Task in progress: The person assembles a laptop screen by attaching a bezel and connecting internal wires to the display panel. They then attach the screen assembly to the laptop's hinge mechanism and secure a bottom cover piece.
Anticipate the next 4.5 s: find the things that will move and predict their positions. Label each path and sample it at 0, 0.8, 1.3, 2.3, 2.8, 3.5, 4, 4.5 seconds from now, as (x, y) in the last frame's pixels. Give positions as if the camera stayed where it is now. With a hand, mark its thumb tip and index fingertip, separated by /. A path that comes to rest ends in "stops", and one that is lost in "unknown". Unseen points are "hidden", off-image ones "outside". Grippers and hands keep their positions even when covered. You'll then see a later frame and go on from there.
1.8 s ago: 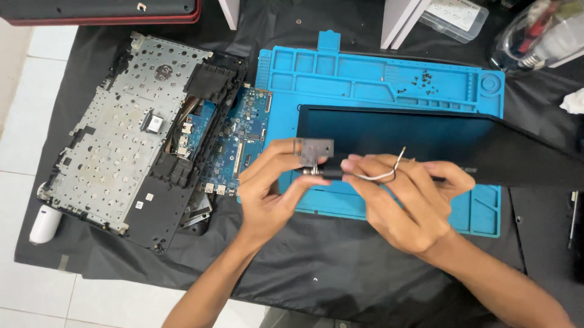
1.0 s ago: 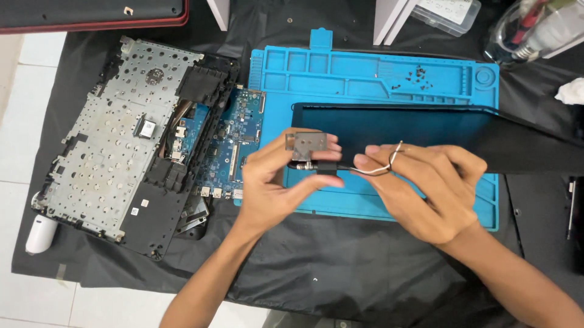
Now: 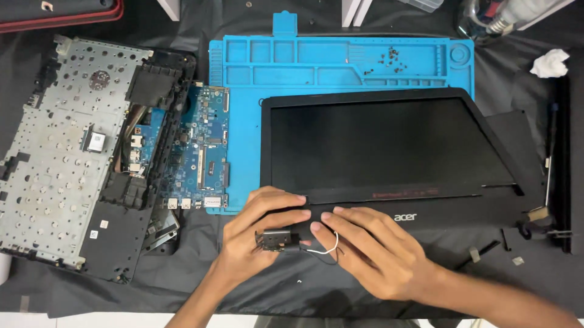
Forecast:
black Acer laptop screen assembly with bezel: (383, 157) (389, 163) (396, 142) (400, 105) (395, 107) (413, 132) (400, 132) (498, 111)
left hand: (309, 237)/(304, 211) (306, 240)/(284, 181) (259, 229)/(273, 157) (287, 137)/(276, 100) (287, 142)/(274, 99) (277, 152)/(267, 131) (272, 153)/(260, 138) (560, 148)/outside
right hand: (323, 233)/(332, 227) (472, 164)/(460, 155) (485, 165)/(480, 136) (483, 146)/(521, 106) (483, 154)/(512, 112) outside outside outside

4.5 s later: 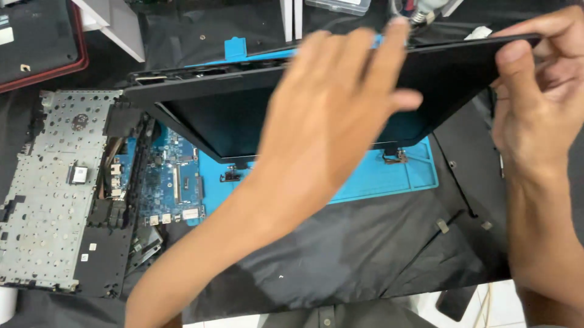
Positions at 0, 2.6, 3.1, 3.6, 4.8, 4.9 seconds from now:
black Acer laptop screen assembly with bezel: (401, 87) (300, 135) (316, 123) (330, 114) (328, 108) (327, 104)
left hand: (413, 101)/(395, 17) (222, 125)/(216, 113) (159, 117)/(159, 100) (207, 150)/(210, 137) (229, 169)/(232, 157) (231, 170)/(233, 154)

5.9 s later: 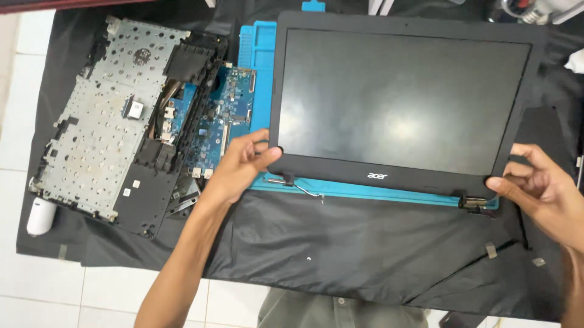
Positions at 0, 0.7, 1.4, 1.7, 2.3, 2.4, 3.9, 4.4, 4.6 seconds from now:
black Acer laptop screen assembly with bezel: (397, 102) (377, 107) (375, 108) (374, 112) (374, 111) (374, 111) (367, 107) (371, 108) (371, 110)
left hand: (281, 152)/(287, 137) (297, 166)/(267, 168) (288, 202)/(289, 159) (286, 200)/(290, 163) (283, 198)/(287, 156) (282, 198)/(284, 148) (276, 167)/(275, 133) (273, 170)/(275, 156) (284, 170)/(281, 154)
right hand: (492, 182)/(496, 159) (484, 157)/(494, 128) (333, 194)/(327, 158) (333, 190)/(332, 161) (333, 193)/(334, 164) (332, 194)/(334, 165) (338, 185)/(335, 152) (345, 184)/(340, 153) (344, 186)/(340, 153)

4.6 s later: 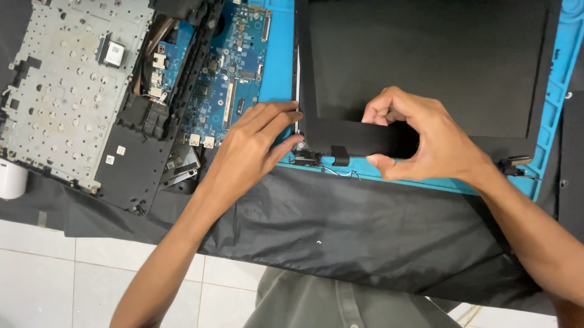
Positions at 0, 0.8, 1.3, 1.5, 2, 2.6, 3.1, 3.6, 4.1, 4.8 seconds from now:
black Acer laptop screen assembly with bezel: (424, 67) (429, 66) (428, 68) (429, 70) (430, 69) (429, 65) (426, 63) (432, 58) (432, 64) (427, 61)
left hand: (300, 138)/(297, 117) (300, 134)/(299, 117) (300, 143)/(307, 123) (300, 142)/(312, 112) (304, 130)/(298, 64) (298, 128)/(303, 63) (300, 137)/(307, 57) stops
right hand: (372, 163)/(372, 122) (373, 164)/(371, 124) (374, 165)/(371, 126) (375, 167)/(373, 129) (364, 172)/(360, 131) (355, 165)/(351, 123) (389, 103)/(404, 43) (381, 88)/(409, 29) (384, 16)/outside outside

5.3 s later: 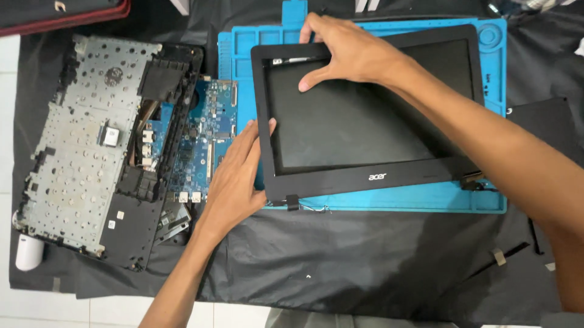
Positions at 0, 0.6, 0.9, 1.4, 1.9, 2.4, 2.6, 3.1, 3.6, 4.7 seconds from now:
left hand: (281, 183)/(269, 121) (284, 171)/(259, 119) (283, 167)/(253, 118) (260, 177)/(251, 135) (280, 216)/(275, 194) (283, 226)/(279, 211) (286, 225)/(279, 207) (287, 217)/(279, 183) (287, 215)/(284, 190) (284, 215)/(286, 192)
right hand: (303, 91)/(309, 39) (312, 147)/(306, 110) (318, 207)/(299, 185) (319, 200)/(296, 187) (316, 199)/(297, 183) (315, 200)/(297, 184) (316, 201)/(296, 187) (318, 202)/(304, 179) (322, 205)/(307, 180) (306, 205)/(304, 199)

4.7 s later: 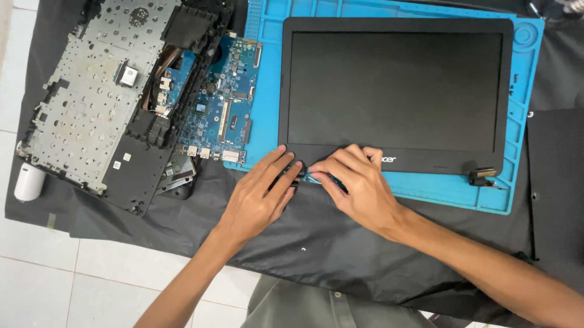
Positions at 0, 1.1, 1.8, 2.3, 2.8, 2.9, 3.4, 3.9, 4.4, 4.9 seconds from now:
black Acer laptop screen assembly with bezel: (394, 93) (394, 89) (392, 94) (393, 94) (381, 92) (380, 92) (385, 96) stops
left hand: (291, 188)/(297, 164) (291, 187)/(298, 160) (272, 171)/(299, 148) (281, 175)/(300, 147) (282, 166)/(287, 136) (283, 166)/(276, 134) (293, 177)/(285, 163) (295, 177)/(292, 167) (294, 178)/(294, 169) (293, 179)/(294, 174)
right hand: (315, 178)/(315, 172) (325, 185)/(316, 175) (319, 182)/(319, 176) (321, 181)/(321, 174) (328, 187)/(319, 175) (328, 182)/(320, 174) (321, 180)/(327, 179) (320, 184)/(326, 180) (324, 185)/(325, 180) (319, 188)/(320, 184)

